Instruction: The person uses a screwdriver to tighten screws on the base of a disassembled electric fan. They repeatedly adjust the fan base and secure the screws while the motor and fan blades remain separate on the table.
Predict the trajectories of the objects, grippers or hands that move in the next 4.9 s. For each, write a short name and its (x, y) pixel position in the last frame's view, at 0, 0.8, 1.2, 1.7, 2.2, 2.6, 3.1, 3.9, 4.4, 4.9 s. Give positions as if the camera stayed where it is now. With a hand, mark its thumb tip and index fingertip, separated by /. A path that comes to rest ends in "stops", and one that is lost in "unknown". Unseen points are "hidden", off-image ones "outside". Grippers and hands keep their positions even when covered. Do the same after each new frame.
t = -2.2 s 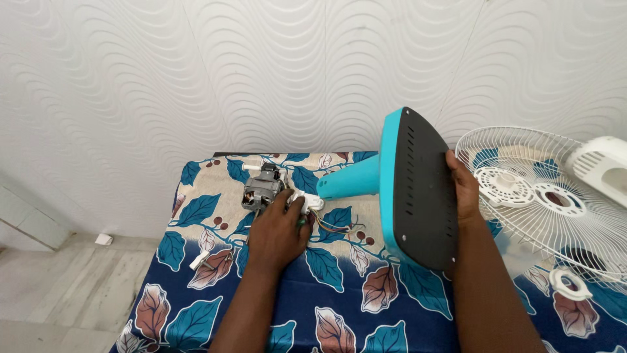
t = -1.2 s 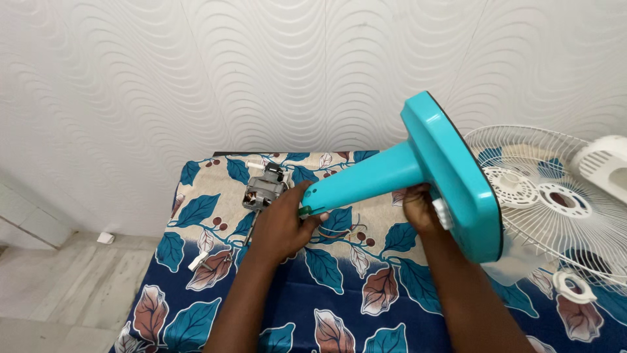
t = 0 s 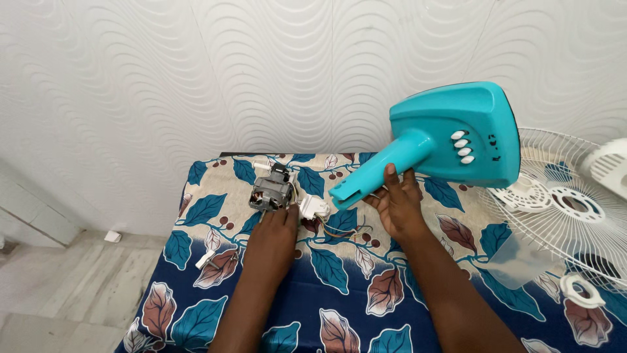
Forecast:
teal fan base with neck: (431, 145) (422, 142) (423, 144) (420, 145) (419, 147) (418, 147) (418, 148) (422, 156) (424, 167) (425, 170)
left hand: (293, 246)/(293, 207) (347, 236)/(344, 230) (339, 228)/(333, 217) (330, 216)/(328, 203) (327, 210)/(323, 203) (341, 215)/(343, 196) (348, 215)/(351, 193) (347, 204)/(343, 199) (342, 218)/(324, 209) (333, 213)/(337, 200)
right hand: (391, 166)/(391, 155) (394, 166)/(384, 155) (391, 168)/(384, 156) (386, 168)/(383, 158) (382, 168)/(385, 161) (382, 169)/(383, 161) (381, 170)/(384, 161) (379, 172)/(383, 161) (376, 175)/(378, 167) (374, 177)/(373, 173)

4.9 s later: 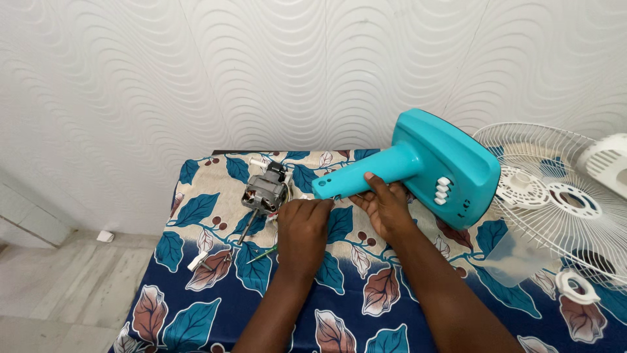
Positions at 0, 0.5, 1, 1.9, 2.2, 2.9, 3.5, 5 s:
left hand: (327, 213)/(330, 200) (335, 205)/(313, 197) (339, 215)/(312, 204) (327, 206)/(310, 199) (327, 203)/(311, 193) (325, 204)/(306, 191) (328, 208)/(307, 188) (308, 205)/(298, 189)

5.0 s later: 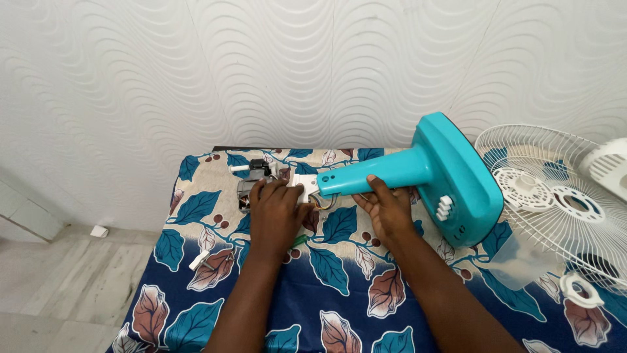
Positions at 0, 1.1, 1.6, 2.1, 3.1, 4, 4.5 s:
teal fan base with neck: (429, 174) (410, 169) stops
left hand: (311, 206)/(301, 189) (312, 201)/(295, 178) (319, 203)/(302, 182) (271, 209)/(267, 205) (304, 210)/(310, 199) (309, 176)/(312, 164) (303, 170)/(305, 166)
right hand: (371, 178)/(377, 172) (352, 173)/(364, 164) stops

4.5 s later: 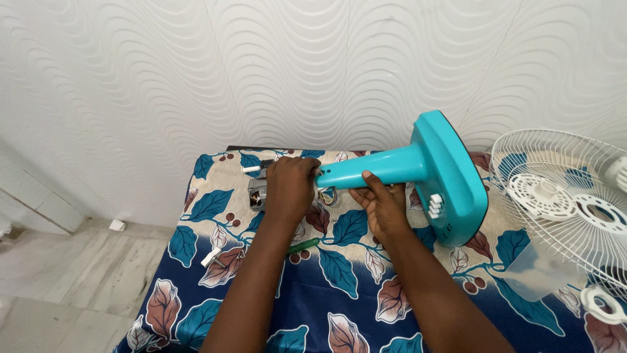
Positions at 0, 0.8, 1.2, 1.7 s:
left hand: (315, 169)/(318, 166) (325, 170)/(316, 172) (323, 172)/(322, 167) (318, 211)/(324, 163)

